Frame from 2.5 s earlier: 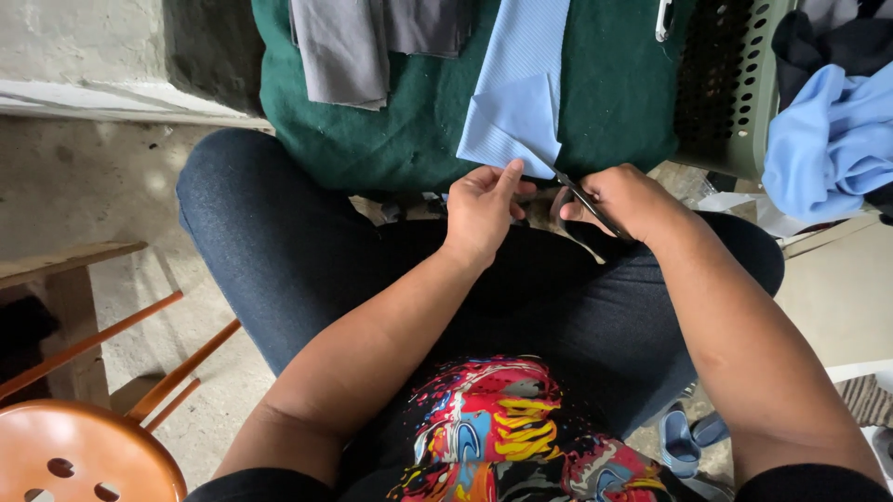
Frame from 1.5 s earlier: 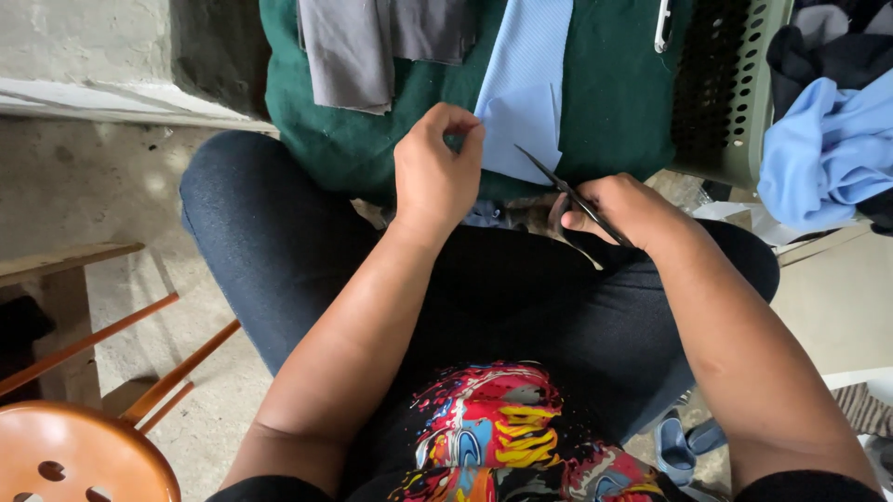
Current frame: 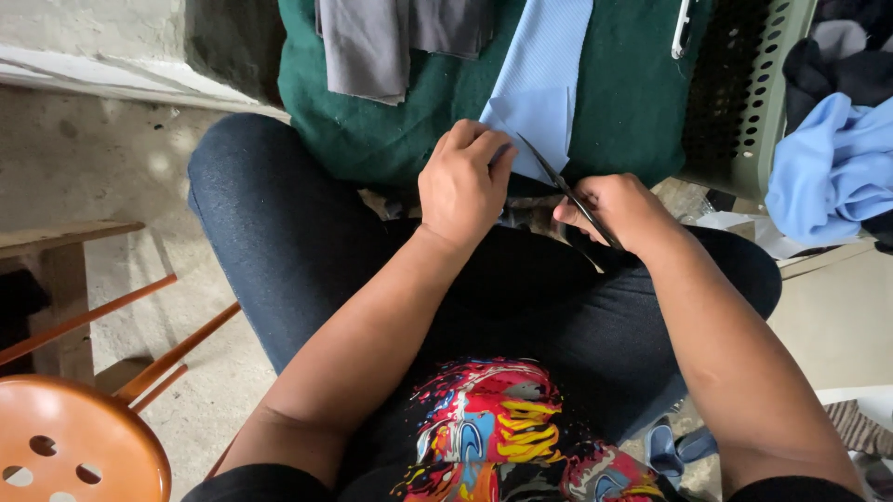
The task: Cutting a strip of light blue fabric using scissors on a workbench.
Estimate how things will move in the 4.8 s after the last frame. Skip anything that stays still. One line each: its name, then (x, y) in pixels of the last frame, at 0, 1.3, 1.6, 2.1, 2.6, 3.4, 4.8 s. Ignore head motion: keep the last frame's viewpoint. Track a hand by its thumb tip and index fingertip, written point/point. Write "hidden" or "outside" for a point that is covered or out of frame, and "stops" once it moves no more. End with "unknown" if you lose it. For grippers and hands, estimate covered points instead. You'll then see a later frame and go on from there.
left hand: (511, 151)/(503, 149) (511, 148)/(501, 148) (511, 149)/(502, 149) (509, 148)/(502, 149) (488, 137)/(490, 126) (484, 130)/(476, 104) (488, 122)/(487, 119)

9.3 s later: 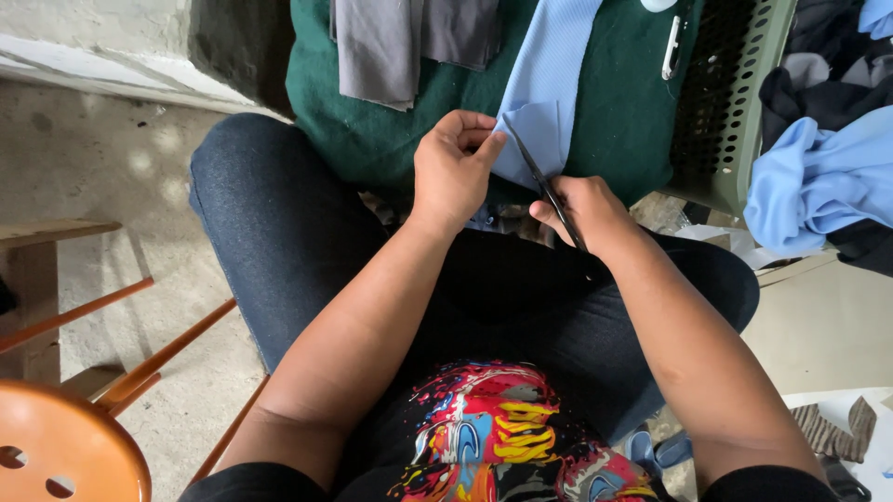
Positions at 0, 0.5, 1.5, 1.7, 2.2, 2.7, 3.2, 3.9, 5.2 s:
black-handled scissors: (548, 190) (545, 190) (543, 189) (544, 188) (542, 185) (542, 187) (589, 160) (685, 158) (651, 176)
light blue fabric strip: (546, 81) (543, 82) (542, 86) (543, 85) (542, 84) (542, 82) (549, 84) (544, 99) (537, 103)
small light blue fabric scrap: (534, 137) (533, 136) (531, 135) (531, 135) (531, 135) (531, 135) (529, 144) (611, 159) (628, 197)
left hand: (498, 134)/(493, 127) (496, 128)/(497, 126) (494, 125)/(496, 124) (494, 125)/(497, 125) (496, 129)/(501, 127) (491, 129)/(498, 126) (487, 145)/(490, 134) (479, 177)/(465, 176) (489, 141)/(492, 97)
right hand: (523, 203)/(556, 216) (521, 203)/(553, 217) (519, 206)/(554, 212) (521, 214)/(550, 214) (518, 205)/(552, 213) (516, 204)/(551, 211) (546, 165)/(570, 157) (646, 171)/(660, 173) (611, 180)/(631, 189)

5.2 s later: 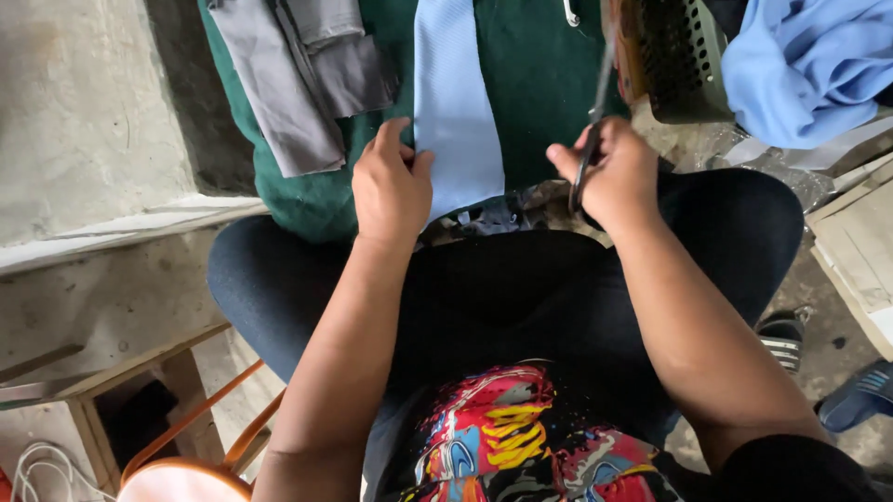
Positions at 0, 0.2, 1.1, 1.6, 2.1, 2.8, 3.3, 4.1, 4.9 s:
black-handled scissors: (593, 128) (557, 149) (536, 168) (542, 172) (546, 169) (544, 173) (545, 172) (549, 167) (530, 247)
light blue fabric strip: (455, 109) (454, 110) (451, 95) (451, 95) (454, 122) (451, 129) stops
left hand: (427, 161)/(406, 125) (425, 159)/(404, 125) (485, 187)/(507, 148) (485, 198)/(494, 144) (426, 204)/(429, 221) (415, 227)/(411, 229) (415, 214)/(414, 217) (490, 190)/(488, 210) (501, 189)/(499, 213)
right hand: (552, 149)/(580, 149) (529, 171)/(549, 165) (490, 189)/(521, 190) (498, 188)/(524, 184) (499, 189)/(527, 184) (497, 191)/(525, 184) (497, 189)/(525, 183) (501, 189)/(529, 181) (502, 250)/(511, 269)

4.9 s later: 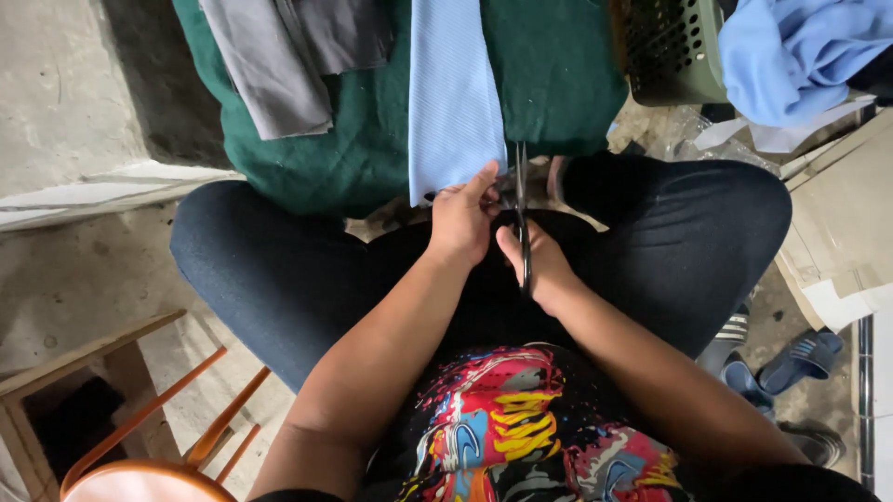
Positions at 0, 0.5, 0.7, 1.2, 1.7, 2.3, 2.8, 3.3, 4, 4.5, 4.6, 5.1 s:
left hand: (496, 162)/(492, 188) (497, 166)/(489, 202) (496, 166)/(487, 203) (497, 166)/(493, 200) (497, 168)/(492, 203) stops
right hand: (496, 226)/(502, 246) (475, 227)/(491, 240) (471, 228)/(488, 242) (466, 235)/(487, 241) (485, 223)/(490, 248) (483, 217)/(488, 248) (484, 216)/(492, 248) (484, 215)/(495, 249) (480, 220)/(496, 250) (482, 222)/(488, 254) (482, 216)/(489, 251) (487, 213)/(493, 249)

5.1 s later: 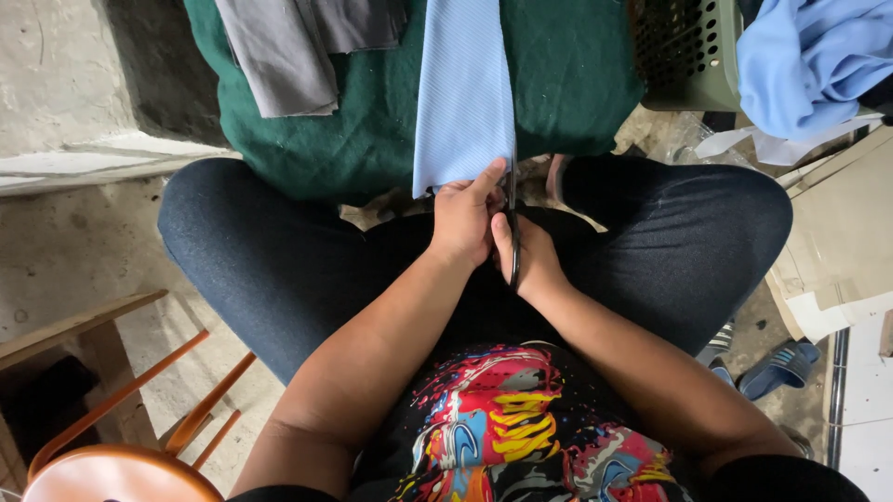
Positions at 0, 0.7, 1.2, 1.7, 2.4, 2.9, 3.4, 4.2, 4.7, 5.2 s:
black-handled scissors: (513, 212) (512, 209) (511, 209) (514, 208) (513, 205) (512, 202) (511, 201) (512, 198) stops
right hand: (492, 207)/(494, 244) (487, 198)/(493, 243) (487, 200)/(493, 242) (496, 206)/(491, 249) (492, 194)/(486, 233) (492, 193)/(489, 236) (485, 192)/(491, 239) (494, 194)/(487, 238) (489, 185)/(485, 214) (490, 184)/(485, 218)

